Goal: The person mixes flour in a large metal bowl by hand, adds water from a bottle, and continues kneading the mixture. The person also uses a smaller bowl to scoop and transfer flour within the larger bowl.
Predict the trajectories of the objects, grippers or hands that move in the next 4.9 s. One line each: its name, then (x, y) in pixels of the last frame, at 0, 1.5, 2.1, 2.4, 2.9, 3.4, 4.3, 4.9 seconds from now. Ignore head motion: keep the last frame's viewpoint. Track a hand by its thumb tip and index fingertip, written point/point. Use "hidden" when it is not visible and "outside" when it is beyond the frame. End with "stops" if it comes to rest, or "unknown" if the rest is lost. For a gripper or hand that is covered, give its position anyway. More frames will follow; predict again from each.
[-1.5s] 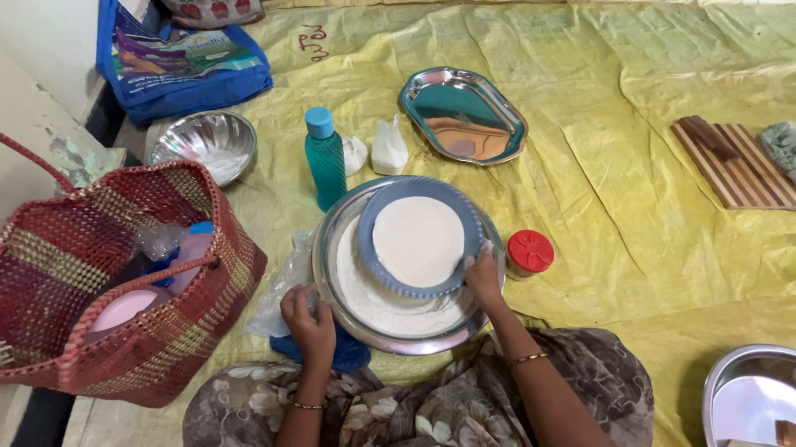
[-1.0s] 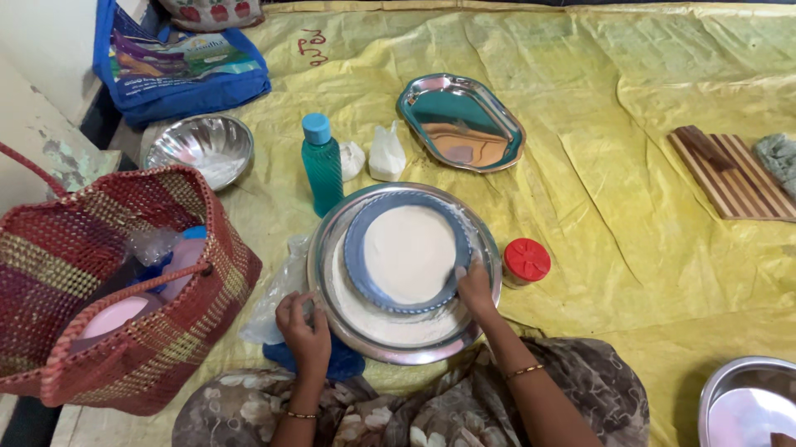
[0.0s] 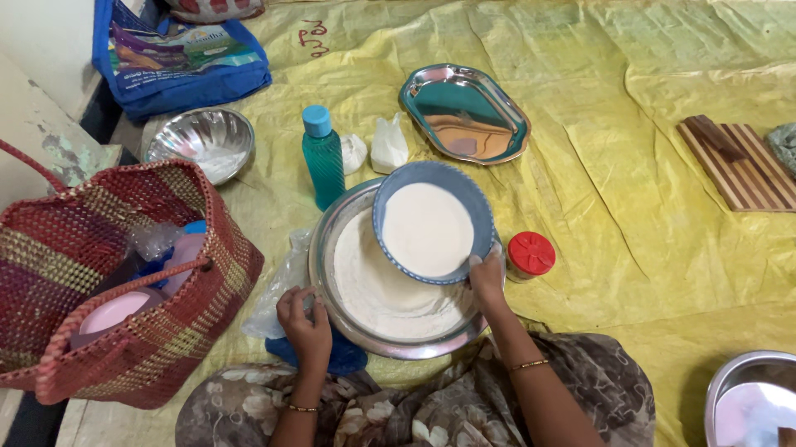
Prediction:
round blue plastic sieve: (433, 223) (415, 244) (407, 249) (399, 251) (401, 265) (413, 245) (412, 245) (409, 253)
left hand: (317, 299)/(312, 288) (447, 322)/(409, 263) (392, 300)/(346, 260) (365, 286)/(353, 286) (349, 290)/(333, 279) (337, 285)/(330, 271) (333, 288)/(331, 276) (332, 290)/(332, 278)
right hand: (471, 257)/(480, 242) (458, 270)/(462, 267) (456, 273)/(465, 259) (452, 273)/(463, 253) (457, 255)/(466, 235) (469, 259)/(483, 238) (465, 266)/(476, 248) (466, 264)/(478, 239)

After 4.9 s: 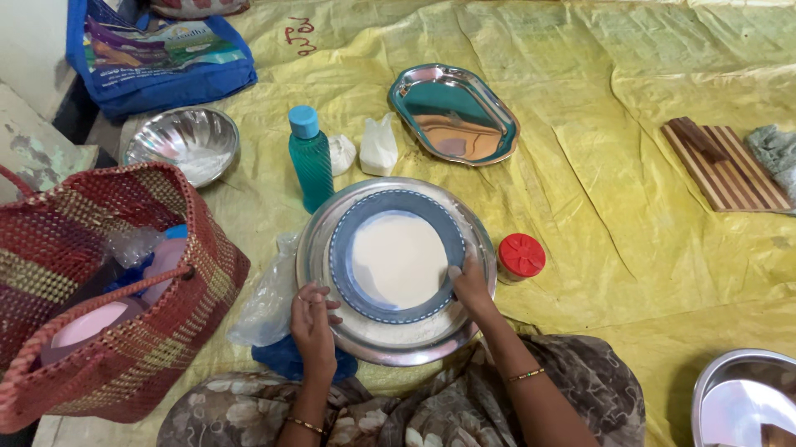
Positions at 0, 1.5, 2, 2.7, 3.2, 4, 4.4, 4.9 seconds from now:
round blue plastic sieve: (397, 257) (395, 260) (391, 248) (365, 253) (363, 255) (382, 267) (391, 253) (392, 257)
left hand: (317, 297)/(318, 285) (337, 284)/(330, 268) (336, 293)/(333, 281) (329, 303)/(310, 290) (327, 302)/(306, 290) (334, 306)/(320, 289) (321, 298)/(320, 285) (322, 299)/(323, 287)
right hand: (454, 268)/(466, 242) (453, 263)/(460, 237) (443, 274)/(449, 248) (554, 236)/(587, 232) (533, 233)/(573, 219) (459, 254)/(455, 242) (452, 266)/(456, 250) (455, 267)/(460, 247)

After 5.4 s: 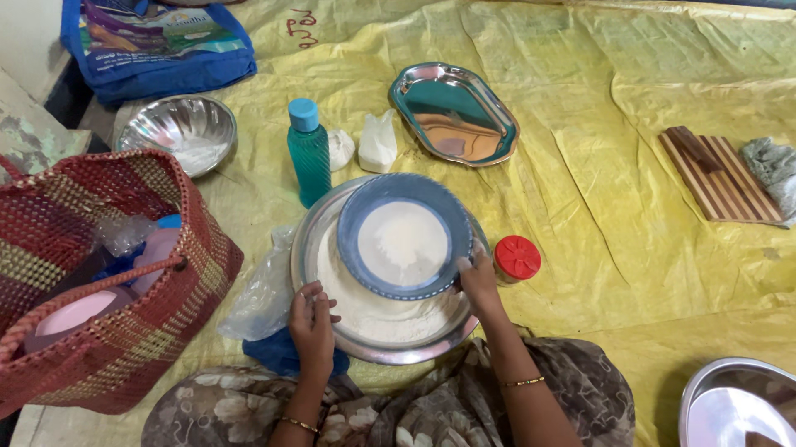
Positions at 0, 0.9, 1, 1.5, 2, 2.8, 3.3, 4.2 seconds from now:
round blue plastic sieve: (404, 237) (407, 240) (407, 236) (373, 219) (188, 45) (173, 137) (177, 130) (177, 130)
left hand: (322, 297)/(321, 286) (326, 292)/(328, 282) (330, 286)/(333, 278) (319, 265)/(319, 267) (188, 104)/(186, 104) (195, 154)/(189, 158) (288, 253)/(281, 254) (323, 268)/(308, 256)
right hand: (457, 264)/(462, 239) (466, 260)/(468, 236) (463, 259)/(466, 234) (457, 250)/(460, 233) (420, 271)/(419, 258) (405, 277)/(402, 269) (473, 221)/(492, 214) (352, 188)/(358, 194)

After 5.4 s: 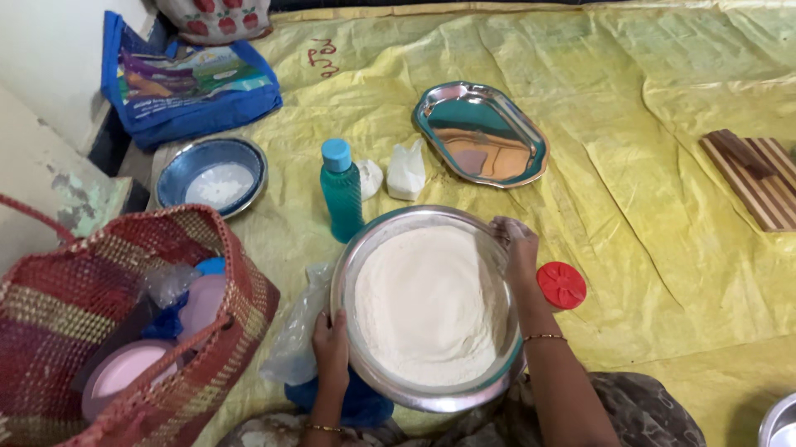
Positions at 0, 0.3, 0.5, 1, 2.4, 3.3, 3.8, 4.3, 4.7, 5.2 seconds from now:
right hand: (506, 218)/(495, 218) (486, 210)/(470, 213) (448, 201)/(429, 208) (397, 219)/(413, 221) (458, 296)/(457, 294) (419, 311)/(434, 291) (429, 268)/(439, 259) (437, 326)/(425, 330) (438, 345)/(444, 347) (430, 282)/(430, 271)

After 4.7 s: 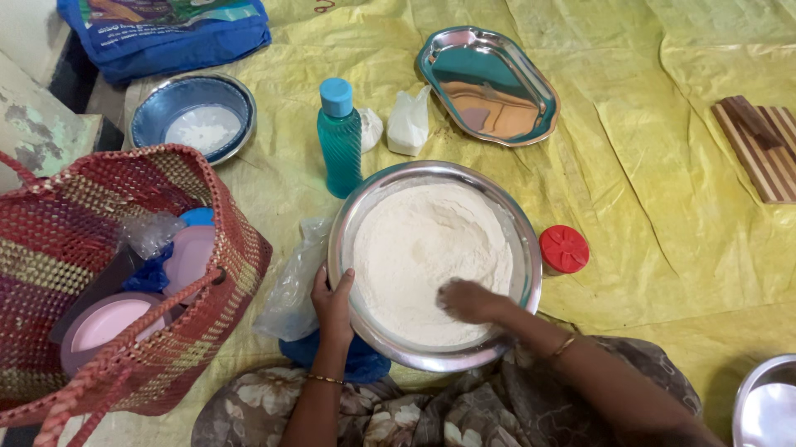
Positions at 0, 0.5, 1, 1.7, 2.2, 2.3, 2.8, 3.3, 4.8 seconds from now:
right hand: (445, 307)/(450, 310) (439, 244)/(439, 233) (434, 262)/(437, 242) (421, 250)/(423, 247) (483, 228)/(473, 214) (488, 205)/(486, 199) (376, 202)/(385, 199) (406, 331)/(390, 317) (369, 278)/(365, 251)

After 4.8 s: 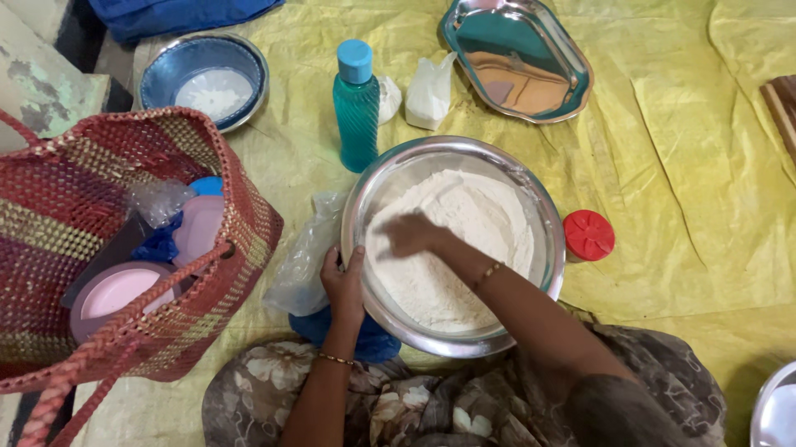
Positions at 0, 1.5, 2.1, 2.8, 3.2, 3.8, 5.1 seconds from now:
right hand: (381, 259)/(377, 232) (473, 248)/(465, 230) (464, 217)/(470, 196) (475, 231)/(471, 224) (492, 323)/(484, 319) (437, 222)/(441, 217) (447, 259)/(437, 260)

